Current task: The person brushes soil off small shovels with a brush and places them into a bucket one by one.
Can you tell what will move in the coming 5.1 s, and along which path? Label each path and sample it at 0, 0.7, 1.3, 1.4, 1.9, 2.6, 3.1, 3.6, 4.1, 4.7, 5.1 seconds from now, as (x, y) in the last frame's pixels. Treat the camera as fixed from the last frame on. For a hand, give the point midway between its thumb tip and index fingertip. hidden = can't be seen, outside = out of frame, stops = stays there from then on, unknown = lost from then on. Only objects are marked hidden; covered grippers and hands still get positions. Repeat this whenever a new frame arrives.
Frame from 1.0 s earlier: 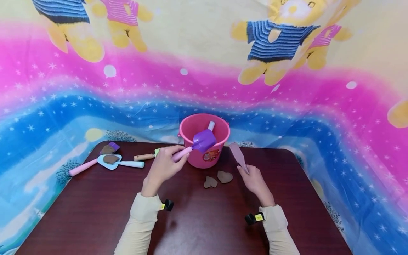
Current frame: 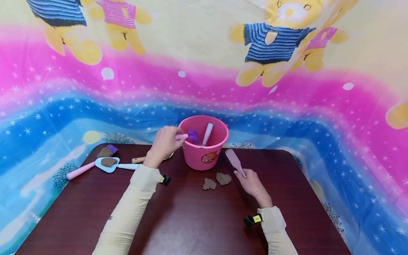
light blue shovel: (116, 166) (116, 166) (116, 166) (116, 166) (116, 166) (113, 166) (116, 166) (119, 167) (116, 169) (129, 175) (159, 181)
pink brush: (236, 164) (236, 164) (235, 164) (235, 164) (236, 163) (235, 165) (234, 165) (234, 167) (232, 169) (226, 172) (214, 176)
brown soil clump: (108, 162) (108, 162) (108, 162) (108, 162) (108, 162) (109, 161) (117, 161) (125, 161) (122, 163) (138, 168) (169, 178)
left hand: (187, 137) (190, 133) (185, 125) (180, 124) (154, 145) (133, 165) unknown
right hand: (240, 177) (241, 177) (240, 177) (240, 177) (241, 177) (240, 178) (239, 178) (241, 180) (240, 183) (234, 187) (221, 190)

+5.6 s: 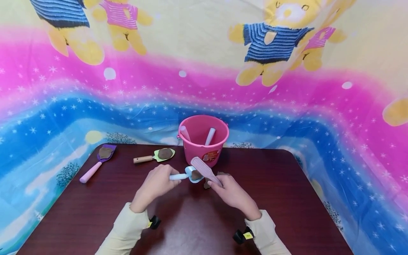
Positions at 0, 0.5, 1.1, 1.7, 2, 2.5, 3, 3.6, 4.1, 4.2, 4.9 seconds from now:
light blue shovel: (187, 175) (189, 169) (190, 170) (181, 168) (181, 168) (186, 169) (191, 170) (192, 168) (192, 169) (192, 169) (187, 168)
brown soil clump: (196, 174) (206, 166) (203, 164) (198, 163) (206, 185) stops
left hand: (181, 181) (187, 175) (186, 177) (177, 173) (176, 173) (182, 175) (188, 176) (189, 174) (188, 174) (187, 174) (181, 172)

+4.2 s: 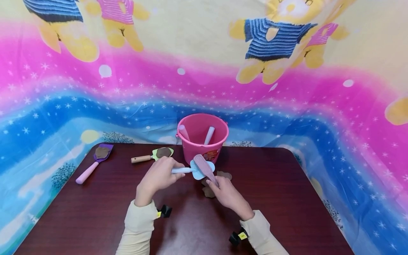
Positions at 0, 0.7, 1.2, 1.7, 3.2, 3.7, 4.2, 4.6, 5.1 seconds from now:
pink brush: (206, 170) (209, 168) (213, 166) (216, 165) (202, 172) (204, 171) (209, 168) (217, 165) (215, 164)
left hand: (186, 174) (180, 173) (178, 171) (178, 171) (188, 175) (189, 173) (186, 173) (183, 172) (182, 172)
right hand: (209, 186) (214, 184) (219, 183) (221, 181) (207, 189) (207, 187) (215, 185) (222, 181) (221, 181)

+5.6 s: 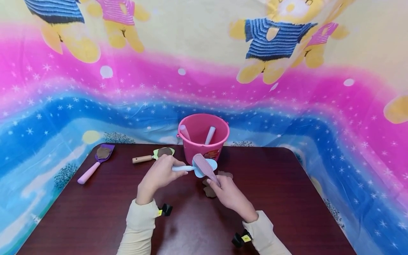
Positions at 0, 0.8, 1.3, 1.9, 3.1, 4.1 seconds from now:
light blue shovel: (193, 168) (190, 167) (188, 166) (188, 165) (195, 136) (195, 141)
pink brush: (207, 170) (209, 168) (214, 166) (220, 166) (229, 170) (227, 170)
left hand: (189, 173) (186, 171) (181, 170) (180, 169) (190, 138) (191, 133)
right hand: (210, 186) (215, 185) (220, 182) (224, 181) (236, 184) (235, 185)

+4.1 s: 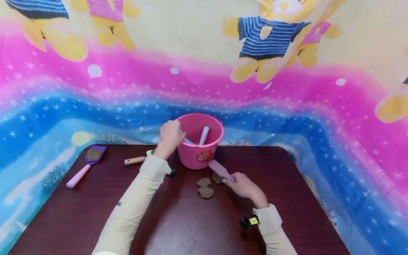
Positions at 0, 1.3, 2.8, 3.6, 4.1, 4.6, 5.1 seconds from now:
green shovel with wooden handle: (145, 157) (149, 157) (149, 163) (171, 177) (183, 177) stops
pink brush: (221, 171) (219, 173) (217, 176) (207, 175) (196, 176) stops
brown soil clump: hidden (158, 154) (160, 158) (182, 175) (199, 172) stops
left hand: (184, 134) (148, 147) (146, 167) (163, 183) (177, 182) stops
right hand: (229, 186) (227, 187) (225, 190) (213, 190) (203, 193) stops

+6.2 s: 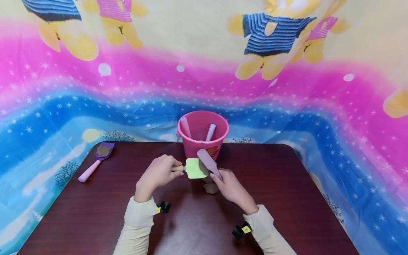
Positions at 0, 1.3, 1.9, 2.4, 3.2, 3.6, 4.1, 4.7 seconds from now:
pink brush: (210, 164) (213, 163) (200, 170) (203, 169) (213, 163) (217, 161) (212, 164) (201, 169)
brown soil clump: (204, 168) (192, 181) stops
right hand: (215, 181) (219, 178) (206, 187) (208, 186) (219, 179) (223, 177) (218, 179) (206, 186)

